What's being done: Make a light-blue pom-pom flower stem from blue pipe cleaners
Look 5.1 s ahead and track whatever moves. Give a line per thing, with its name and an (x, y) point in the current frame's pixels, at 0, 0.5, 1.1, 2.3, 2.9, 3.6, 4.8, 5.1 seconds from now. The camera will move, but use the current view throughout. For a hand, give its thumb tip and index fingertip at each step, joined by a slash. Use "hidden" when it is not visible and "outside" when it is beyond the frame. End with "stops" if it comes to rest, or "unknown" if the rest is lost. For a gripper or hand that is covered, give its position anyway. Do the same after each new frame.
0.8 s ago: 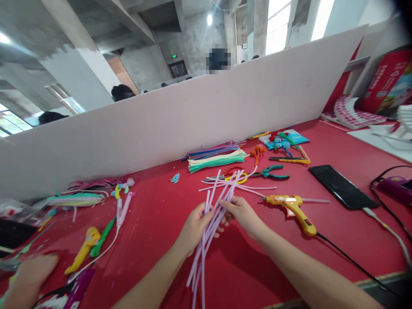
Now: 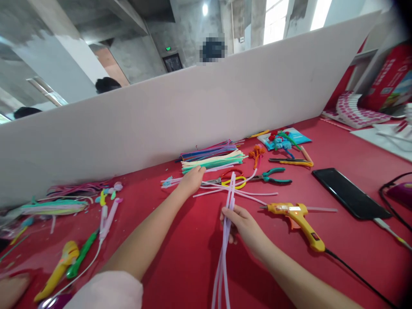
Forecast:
small bunch of pale lilac pipe cleaners: (196, 175) (194, 176) (194, 179) (187, 178) (210, 159) (213, 174) stops
few loose lilac pipe cleaners: (237, 192) (237, 192) (233, 192) (218, 192) (198, 164) (208, 191) (224, 191) (224, 191)
scissors with red and yellow handles: (227, 181) (227, 181) (227, 181) (227, 181) (227, 181) (227, 181) (220, 166) (220, 158)
left hand: (201, 175)/(204, 175) (204, 174)/(205, 171) (216, 190)/(218, 191) (196, 178)/(196, 174) (200, 167)/(202, 167) (209, 193)/(213, 190) (230, 161)/(228, 159) (228, 157)/(227, 154)

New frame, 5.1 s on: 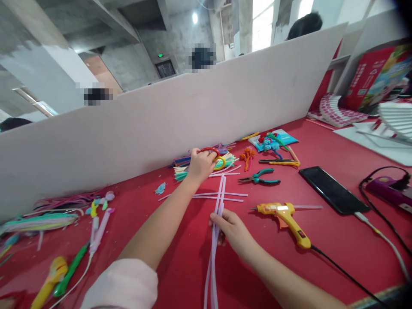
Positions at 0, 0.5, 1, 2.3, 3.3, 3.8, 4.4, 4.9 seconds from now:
bunch of long lilac pipe cleaners: (215, 240) (233, 233) (218, 244) (235, 247) (129, 193) (141, 194) (194, 220) (190, 219)
few loose lilac pipe cleaners: (209, 197) (209, 197) (209, 197) (209, 197) (195, 199) (192, 195) (188, 195) (188, 195)
scissors with red and yellow handles: (211, 163) (197, 188) (234, 227) stops
yellow hot glue gun with orange trigger: (284, 215) (284, 215) (284, 215) (289, 195) stops
left hand: (218, 161)/(217, 159) (207, 188)/(205, 189) unknown
right hand: (212, 214)/(212, 225) (231, 200)/(227, 215) (218, 208)/(219, 220) (298, 197)/(295, 195) (209, 195)/(209, 195) (209, 187)/(208, 186) (201, 182)/(199, 184) (202, 180)/(206, 187)

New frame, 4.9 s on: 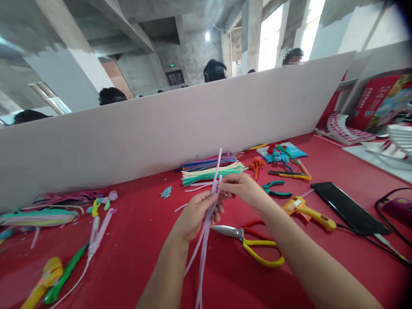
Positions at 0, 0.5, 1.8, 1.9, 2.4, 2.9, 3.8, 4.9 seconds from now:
bunch of long lilac pipe cleaners: (207, 225) (205, 226) (205, 224) (205, 224) (195, 239) (190, 242) (199, 221) (195, 239)
left hand: (217, 194)/(224, 199) (217, 195)/(221, 205) (219, 209)/(223, 224) (219, 210)/(222, 222) (213, 190)/(219, 194) (213, 191)/(217, 198) (214, 192)/(217, 202) (214, 197)/(218, 207)
right hand: (220, 184)/(224, 192) (218, 187)/(216, 190) (228, 175)/(227, 176) (226, 177)/(225, 179) (213, 187)/(215, 189) (214, 186)/(218, 190) (214, 186)/(216, 192) (213, 187)/(214, 194)

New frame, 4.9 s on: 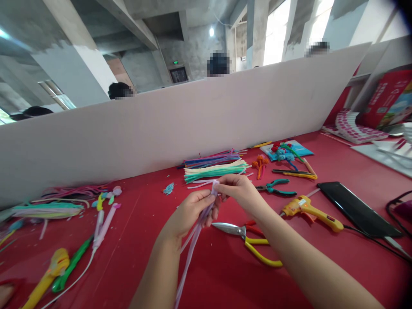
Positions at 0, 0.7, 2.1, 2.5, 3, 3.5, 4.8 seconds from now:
bunch of long lilac pipe cleaners: (196, 235) (199, 235) (186, 287) (177, 307) (192, 295) (184, 288) (205, 269)
scissors with red and yellow handles: (247, 235) (247, 235) (247, 235) (248, 236) (266, 229) (258, 272) hidden
left hand: (215, 194)/(219, 205) (216, 189)/(221, 201) (221, 223)/(220, 235) (206, 238)/(206, 248) (214, 239)/(218, 249) (204, 234)/(209, 242) (225, 228)/(226, 240)
right hand: (215, 184)/(216, 191) (216, 181)/(220, 190) (230, 220)/(229, 225) (272, 243)/(261, 238) (256, 236)/(266, 247) (242, 272)/(252, 282) unknown

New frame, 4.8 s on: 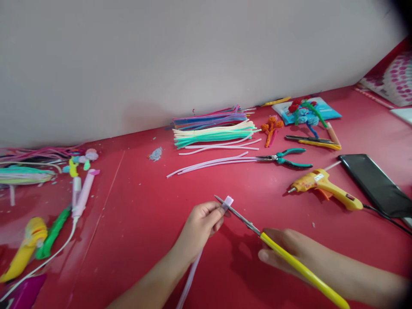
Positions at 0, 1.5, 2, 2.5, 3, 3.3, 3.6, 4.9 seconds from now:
bunch of long lilac pipe cleaners: (199, 255) (205, 248) (201, 251) (201, 256) (200, 260) (204, 267) (205, 269) (200, 256)
scissors with red and yellow handles: hidden (272, 235) (266, 232) (263, 233) (256, 212) (251, 200) (250, 199) (273, 234)
left hand: (224, 208)/(225, 221) (227, 204)/(225, 213) (225, 206)/(221, 214) (224, 205)/(220, 213) (226, 209)/(227, 217) (238, 217)/(237, 230) (239, 216)/(239, 229) (225, 199)/(228, 208)

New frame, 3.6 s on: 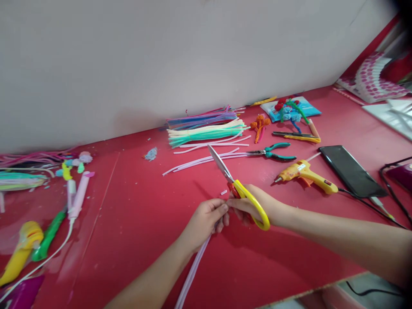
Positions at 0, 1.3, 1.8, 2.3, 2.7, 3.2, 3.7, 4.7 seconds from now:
bunch of long lilac pipe cleaners: (201, 251) (196, 241) (195, 242) (196, 243) (196, 242) (198, 241) (198, 243) (198, 245)
scissors with red and yellow handles: (239, 187) (260, 217) (261, 219) (261, 218) (260, 219) (259, 218) (258, 219) (255, 219)
left hand: (230, 204)/(231, 216) (218, 190)/(221, 199) (218, 192)/(221, 200) (218, 191)/(222, 200) (218, 191)/(222, 200) (221, 192)/(220, 201) (222, 193)/(221, 201) (223, 198)/(222, 205)
right hand: (227, 203)/(237, 215) (248, 222)/(258, 231) (251, 223)/(258, 229) (251, 227)/(262, 235) (250, 223)/(258, 231) (247, 221)/(257, 233) (244, 223)/(256, 233) (244, 228)/(260, 232)

